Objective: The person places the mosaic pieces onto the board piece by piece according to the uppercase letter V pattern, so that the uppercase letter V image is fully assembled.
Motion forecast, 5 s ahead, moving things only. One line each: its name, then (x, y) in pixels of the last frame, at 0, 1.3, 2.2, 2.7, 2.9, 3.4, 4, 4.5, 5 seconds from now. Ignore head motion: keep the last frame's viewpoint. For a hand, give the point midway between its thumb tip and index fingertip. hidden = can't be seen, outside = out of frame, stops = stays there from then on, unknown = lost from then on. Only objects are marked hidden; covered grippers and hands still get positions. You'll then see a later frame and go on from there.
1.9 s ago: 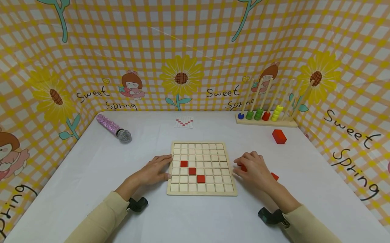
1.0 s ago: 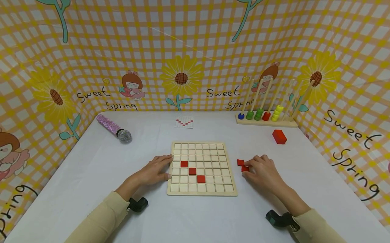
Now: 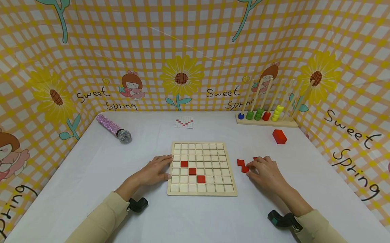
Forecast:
red square mosaic tile: (245, 169) (241, 167) (226, 164) (214, 162) (209, 161) (199, 159) (191, 159) (186, 157) (182, 155)
right hand: (256, 169) (253, 168) (238, 163) (227, 161) (222, 161) (212, 160) (204, 159) (199, 157) (194, 156)

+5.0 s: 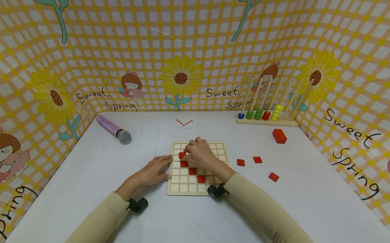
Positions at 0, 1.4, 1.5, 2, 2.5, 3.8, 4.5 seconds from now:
right hand: (194, 156) (190, 156) (190, 157) (189, 157) (191, 155) (218, 154) (234, 155)

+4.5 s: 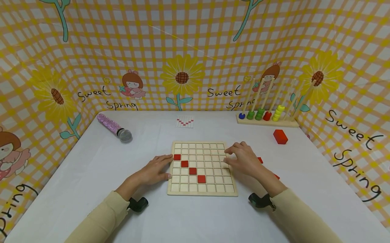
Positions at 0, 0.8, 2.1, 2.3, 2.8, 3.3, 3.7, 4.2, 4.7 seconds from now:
red square mosaic tile: (241, 163) (241, 163) (241, 163) (241, 162) (241, 162) (238, 162) (234, 164) (227, 167) (219, 169)
right hand: (235, 156) (247, 160) (253, 162) (253, 162) (253, 161) (250, 163) (246, 165) (239, 167) (231, 168)

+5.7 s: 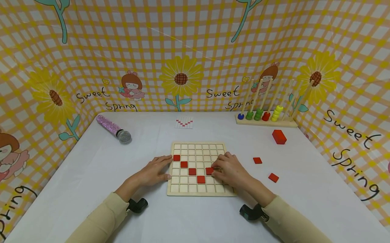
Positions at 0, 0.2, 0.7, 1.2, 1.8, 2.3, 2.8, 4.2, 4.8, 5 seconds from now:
right hand: (222, 170) (221, 171) (221, 171) (221, 172) (228, 168) (240, 167) (254, 168) (273, 172) (279, 177) (280, 178)

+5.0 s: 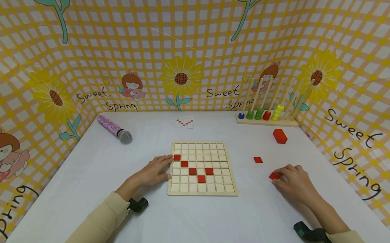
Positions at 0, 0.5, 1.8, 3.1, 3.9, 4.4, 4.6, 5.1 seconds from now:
red square mosaic tile: (274, 176) (274, 176) (267, 174) (245, 166) (231, 165) (224, 164) (222, 164) (218, 163)
right hand: (281, 177) (284, 178) (278, 174) (257, 167) (243, 165) (236, 164) (233, 164) (230, 163)

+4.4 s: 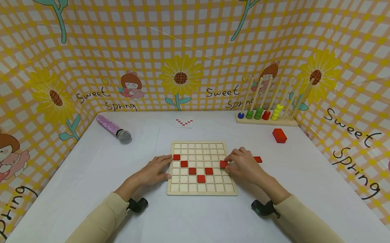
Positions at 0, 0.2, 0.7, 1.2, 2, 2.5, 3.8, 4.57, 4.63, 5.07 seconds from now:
right hand: (236, 164) (233, 163) (230, 163) (228, 163) (227, 163) (235, 160) (259, 159) (265, 159) stops

